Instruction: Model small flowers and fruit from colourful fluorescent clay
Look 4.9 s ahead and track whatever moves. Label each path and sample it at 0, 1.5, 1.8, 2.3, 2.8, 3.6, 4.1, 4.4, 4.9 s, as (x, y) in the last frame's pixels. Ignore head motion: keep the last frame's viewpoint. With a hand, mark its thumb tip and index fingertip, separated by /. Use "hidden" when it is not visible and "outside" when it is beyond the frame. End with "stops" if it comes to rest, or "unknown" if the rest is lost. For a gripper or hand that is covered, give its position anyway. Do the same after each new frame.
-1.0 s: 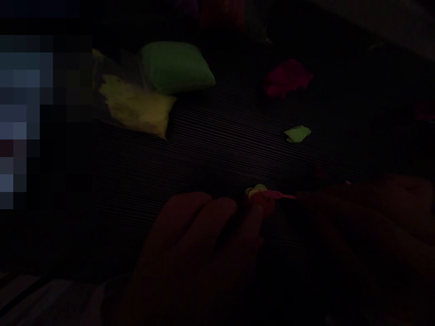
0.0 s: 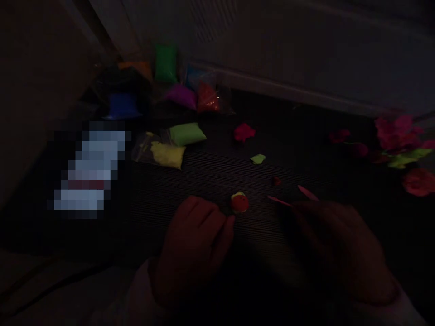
thin pink sculpting tool: (291, 205) (292, 209) (298, 216) stops
left hand: (228, 220)/(226, 230) (226, 219)/(228, 220) (225, 219)/(228, 220) (226, 219)/(227, 220) (225, 219)/(226, 220) (224, 219)/(228, 216) (210, 206)/(247, 168) (245, 216)/(287, 171) unknown
right hand: (298, 217)/(293, 208) (291, 228)/(281, 217) (289, 229)/(279, 222) (285, 230)/(279, 224) (284, 231)/(279, 225) (280, 230)/(275, 226) (264, 294)/(253, 287) outside/(246, 308) unknown

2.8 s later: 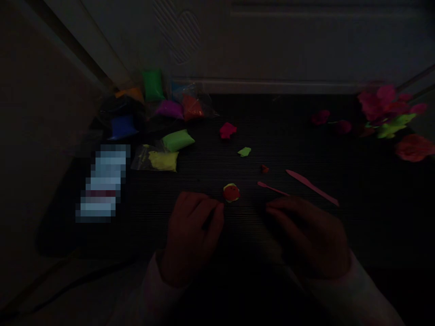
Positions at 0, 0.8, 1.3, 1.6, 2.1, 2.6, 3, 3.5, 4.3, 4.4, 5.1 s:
left hand: (217, 208)/(219, 209) (216, 208)/(220, 205) (194, 193)/(224, 159) (219, 195)/(245, 154) (174, 214)/(228, 153) (214, 200)/(235, 155) (208, 196)/(236, 157) (170, 198)/(232, 151) (166, 201)/(235, 156) (166, 201)/(235, 155) (166, 203)/(229, 158)
right hand: (272, 211)/(267, 207) (269, 212)/(265, 208) (245, 258)/(235, 253) (247, 298)/(225, 264) outside/(243, 287) outside/(234, 300) outside/(232, 282) outside/(243, 288) outside/(234, 282) outside/(237, 283) (267, 295)/(252, 285)

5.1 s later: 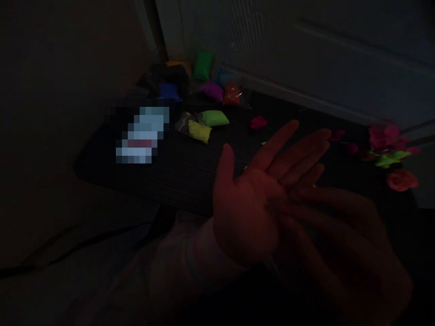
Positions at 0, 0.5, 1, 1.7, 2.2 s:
left hand: (231, 144)/(299, 117) (226, 145)/(281, 130) (181, 140)/(215, 126) (187, 142)/(220, 130) (189, 140)/(223, 132)
right hand: (287, 224)/(283, 210) (262, 203)/(256, 195) (268, 177)/(265, 171) (259, 176)/(257, 170) (259, 179)/(255, 170)

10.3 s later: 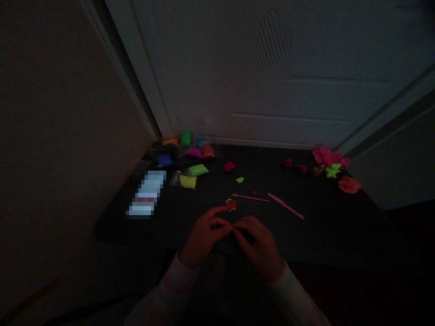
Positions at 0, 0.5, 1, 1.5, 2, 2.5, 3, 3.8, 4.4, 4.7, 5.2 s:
tiny dark clay bit: (232, 227) (232, 228) hidden hidden hidden hidden (224, 239) hidden hidden hidden hidden
left hand: (233, 227)/(229, 208) (232, 228)/(230, 215) (232, 230)/(232, 215) (204, 207)/(204, 198) (209, 202)/(209, 194) (209, 201)/(234, 190) (200, 203)/(228, 191) (188, 202)/(217, 184) (195, 202)/(223, 183) (202, 202)/(230, 186) (193, 201)/(218, 183)
right hand: (235, 232)/(231, 230) (236, 234)/(233, 233) (235, 236)/(232, 233) (241, 229)/(238, 227) (242, 224)/(236, 222) (230, 253)/(221, 245) (240, 269)/(226, 244) (229, 273)/(217, 243) (233, 255)/(225, 243) (237, 253)/(229, 248) (229, 271)/(218, 260)

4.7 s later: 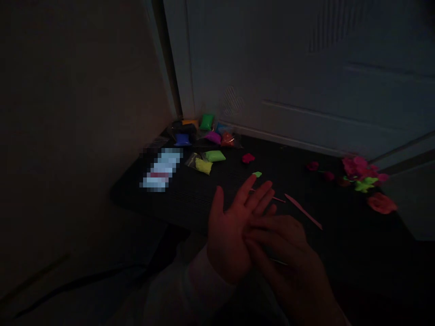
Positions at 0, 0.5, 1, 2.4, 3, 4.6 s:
left hand: (221, 186)/(254, 175) (212, 182)/(242, 169) (206, 181)/(235, 168) (208, 180)/(236, 168) (220, 181)/(249, 170) (204, 174)/(227, 166)
right hand: (253, 244)/(246, 238) (244, 261)/(233, 247) (238, 265)/(228, 246) (238, 268)/(228, 248) (251, 268)/(243, 246) (260, 220)/(255, 216)

